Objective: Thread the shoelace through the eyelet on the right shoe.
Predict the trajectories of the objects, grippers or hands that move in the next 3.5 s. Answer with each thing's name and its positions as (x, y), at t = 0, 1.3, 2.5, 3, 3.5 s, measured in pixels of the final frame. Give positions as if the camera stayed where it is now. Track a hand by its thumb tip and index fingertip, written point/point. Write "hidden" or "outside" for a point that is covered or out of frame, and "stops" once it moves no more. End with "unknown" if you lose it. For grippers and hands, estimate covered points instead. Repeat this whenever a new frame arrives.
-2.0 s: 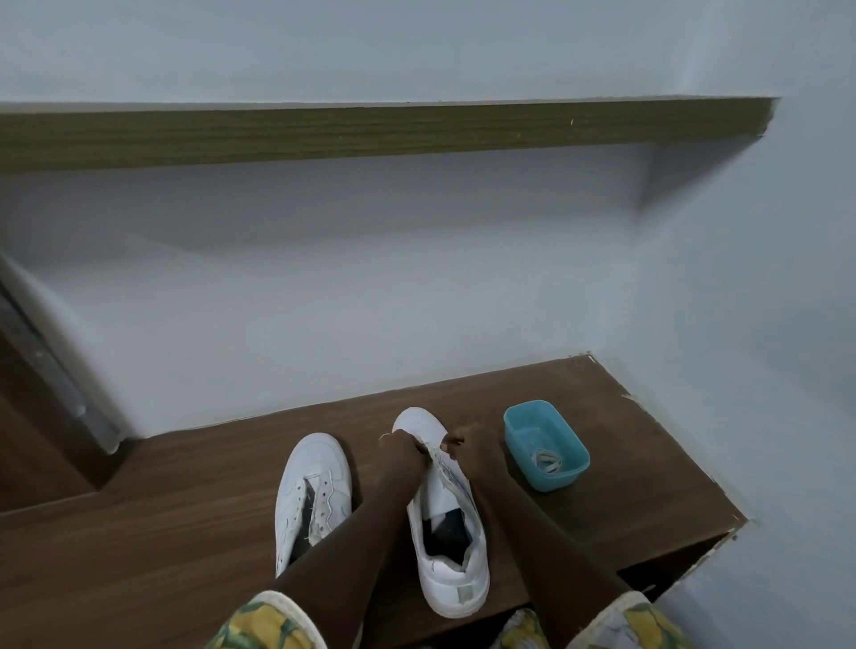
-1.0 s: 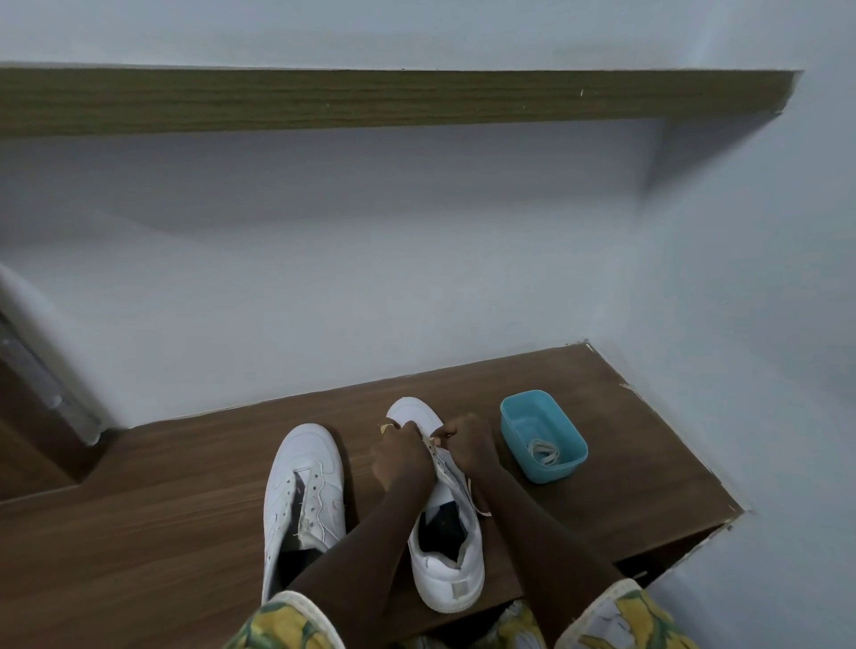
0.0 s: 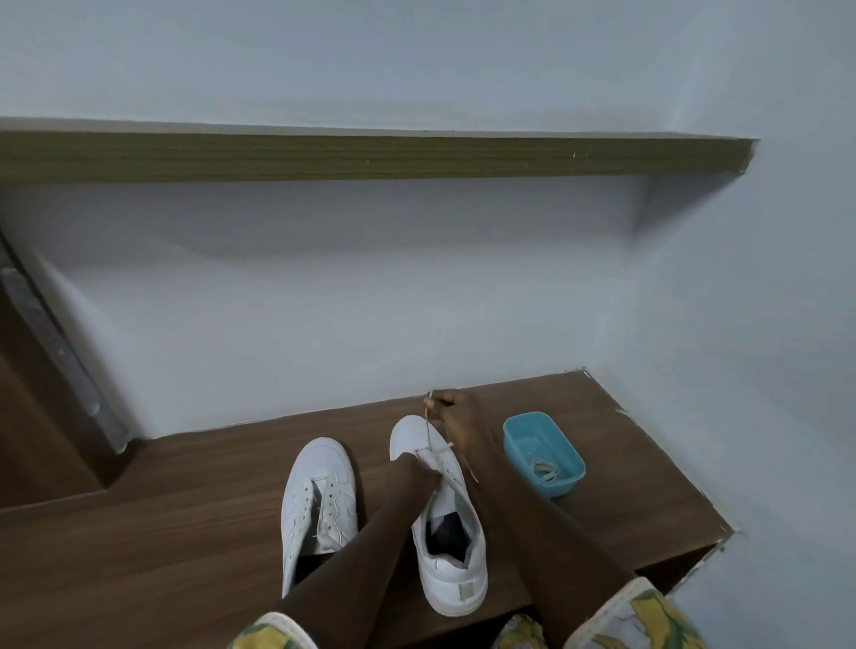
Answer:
white sneaker: (443, 515) (417, 531) stops
white shoelace: (431, 435) (479, 466) (477, 466) (480, 466) (413, 466)
left hand: (426, 466)/(421, 477) (399, 467)/(403, 478) (401, 460)/(414, 462) (401, 462)/(407, 466) (355, 431)/(370, 436)
right hand: (428, 406)/(420, 407) (419, 452)/(419, 455) (420, 451)/(420, 452) (418, 464)/(413, 472) (402, 486)/(440, 478)

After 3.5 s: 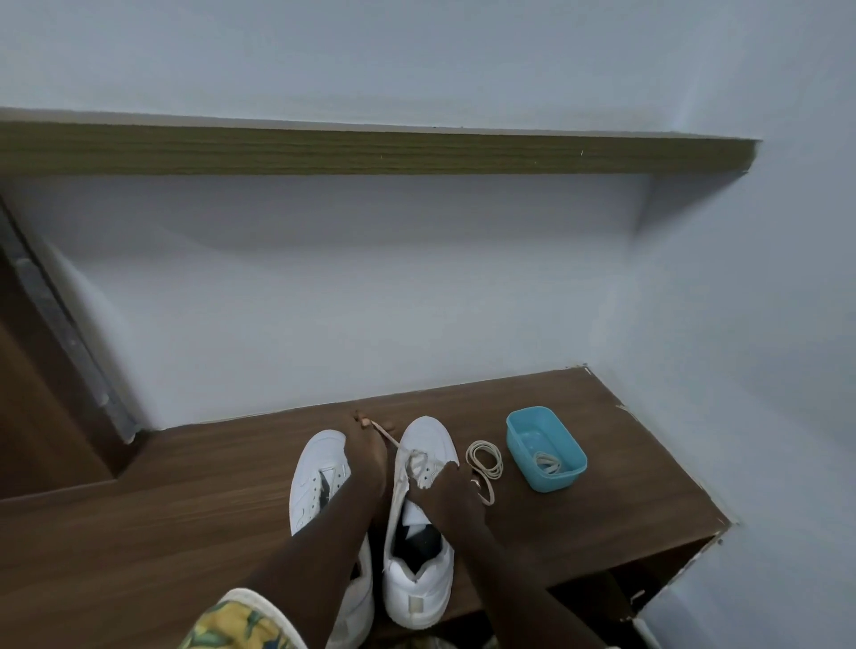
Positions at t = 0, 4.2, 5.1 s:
white sneaker: (420, 522) (438, 523) (438, 523)
white shoelace: (420, 458) (391, 445) (389, 451)
left hand: (362, 423)/(377, 427) (402, 437)/(405, 459) (386, 451)/(391, 463)
right hand: (408, 477)/(445, 470) (452, 462)/(451, 453) (460, 466)/(463, 474)

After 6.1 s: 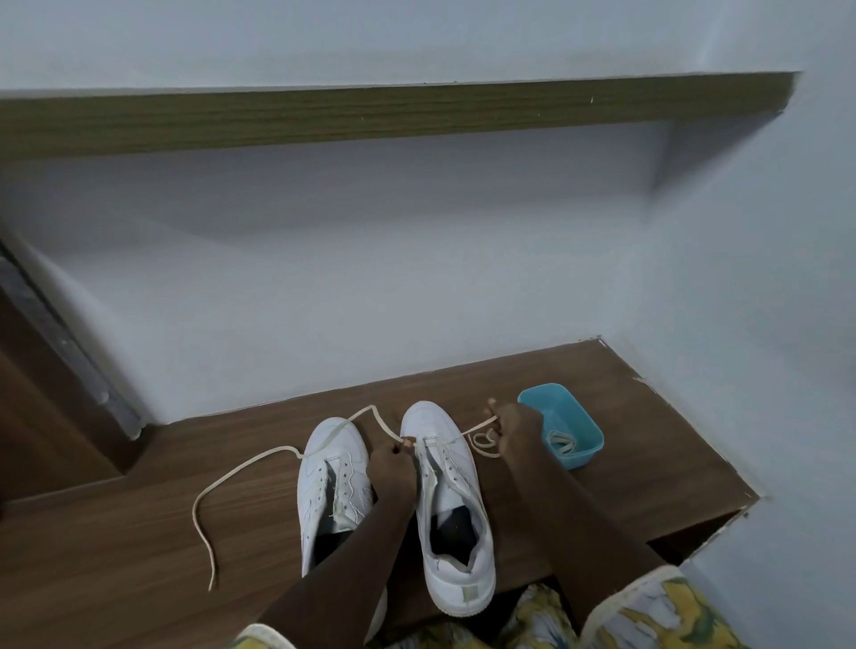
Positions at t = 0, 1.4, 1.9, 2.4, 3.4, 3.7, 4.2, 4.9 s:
white shoelace: (404, 440) (406, 440) (405, 434) (459, 392) (460, 243) (467, 254) (474, 330) (474, 397)
left hand: (405, 439)/(411, 454) (414, 441)/(418, 457) (393, 418)/(401, 425) (372, 326)/(388, 328) outside outside (451, 142)/(466, 170) (428, 292)/(436, 284)
right hand: (487, 406)/(492, 410) (434, 431)/(445, 432) (453, 410)/(457, 414) (467, 312)/(472, 301) outside outside (473, 118)/(476, 105) (447, 291)/(436, 276)

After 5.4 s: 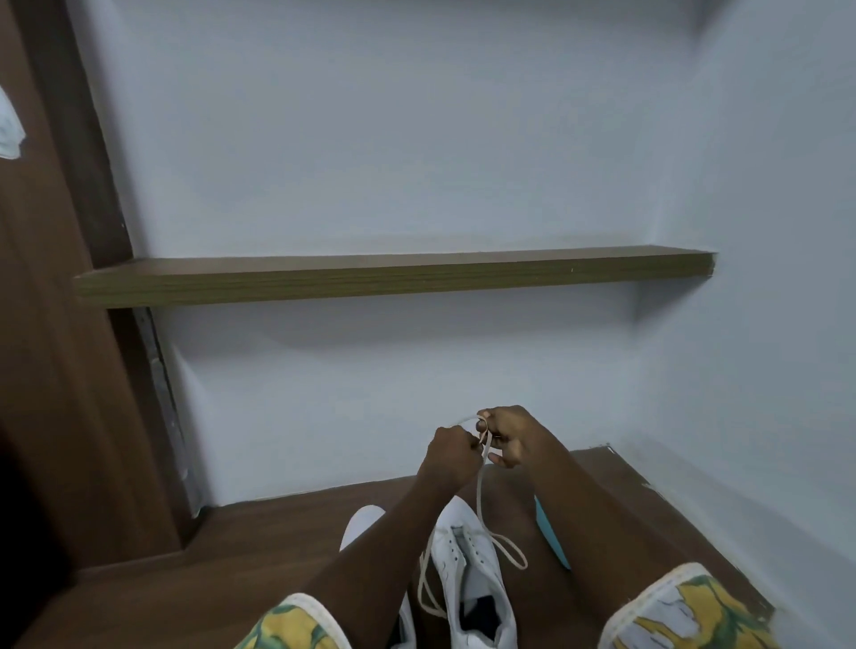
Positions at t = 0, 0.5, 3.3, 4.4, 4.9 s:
white shoelace: (480, 502) (492, 507) (447, 429) (460, 374) (464, 328)
left hand: (468, 446)/(472, 462) (441, 409)/(446, 405) (443, 325)/(466, 308) (473, 197)/(490, 195) (441, 119)/(464, 112)
right hand: (483, 425)/(478, 423) (494, 444)/(489, 450) (476, 466)/(471, 475) (446, 319)/(448, 326) (456, 237)/(466, 241)

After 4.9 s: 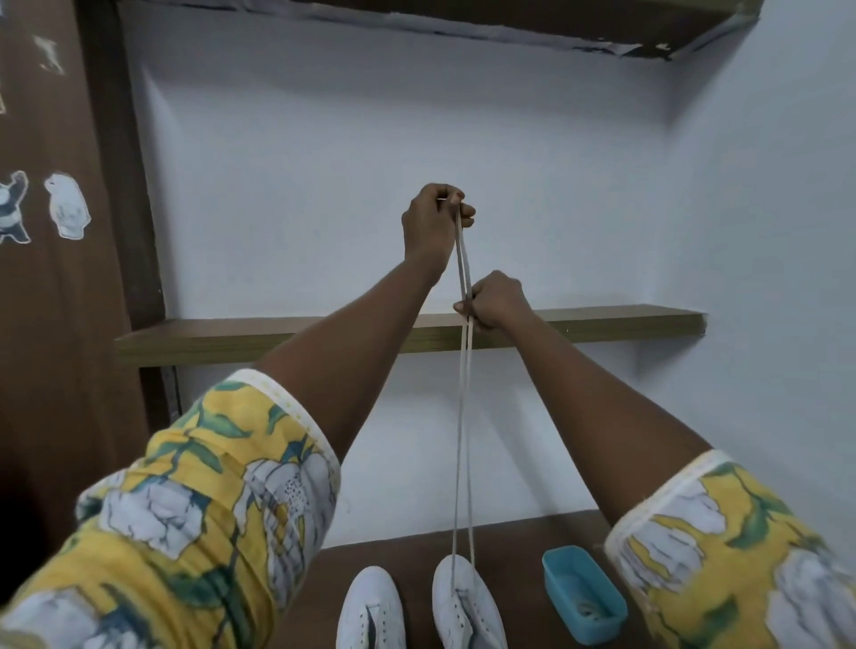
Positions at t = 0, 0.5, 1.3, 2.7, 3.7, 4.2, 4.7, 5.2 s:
white shoelace: (464, 388) (461, 389) (461, 398) (469, 407) (469, 411) (459, 413) (449, 423) (451, 413)
left hand: (442, 207)/(460, 203) (443, 207)/(463, 205) (450, 195)/(457, 200) (467, 215)/(473, 213) (462, 222)/(460, 216) (468, 236)/(471, 234) (469, 256)/(469, 271) (469, 260)/(482, 269)
right hand: (456, 304)/(466, 306) (468, 225)/(471, 218) (459, 216)/(460, 216) (484, 212)/(480, 211) (478, 232)/(476, 234) (472, 242)/(472, 246) (471, 258)/(467, 255) (473, 259)/(468, 251)

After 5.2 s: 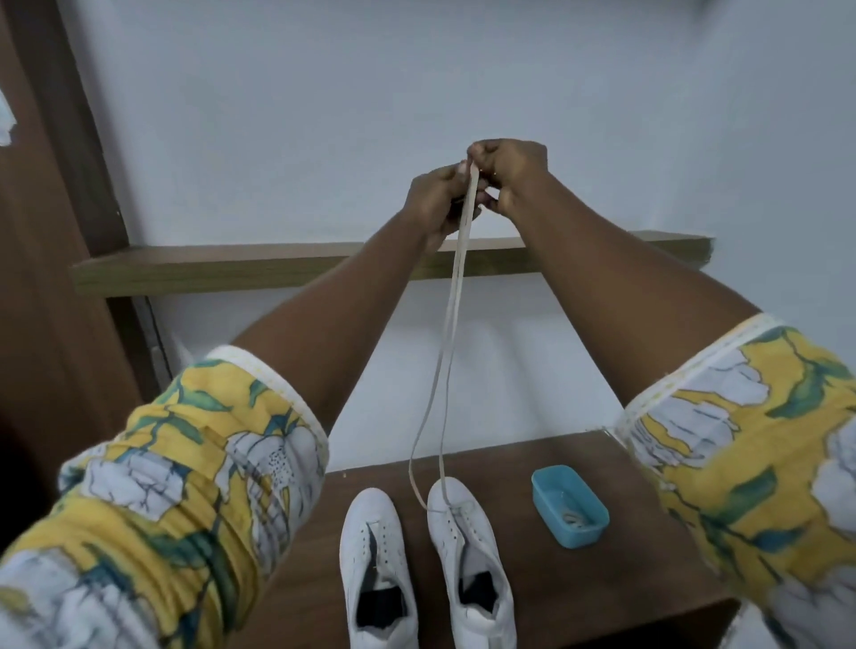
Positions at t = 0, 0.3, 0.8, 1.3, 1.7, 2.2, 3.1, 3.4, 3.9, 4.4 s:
white shoelace: (449, 341) (467, 318) (482, 304) (478, 304) (472, 314) (467, 322) (474, 322) (480, 327) (487, 388) (453, 419)
left hand: (471, 171)/(486, 181) (466, 380)/(467, 380) (443, 494)/(451, 498) (422, 466)/(437, 472) (423, 454)/(438, 459) (468, 357)/(477, 363) (490, 152)/(483, 153) (494, 286)/(497, 293) (434, 431)/(436, 442) (366, 439)/(370, 444)
right hand: (474, 170)/(470, 160) (506, 129)/(491, 121) (518, 135)/(504, 128) (517, 132)/(503, 125) (505, 131)/(495, 128) (489, 111)/(478, 105) (487, 98)/(476, 99) (495, 115)/(488, 115) (542, 219)/(542, 222) (515, 376)/(510, 375)

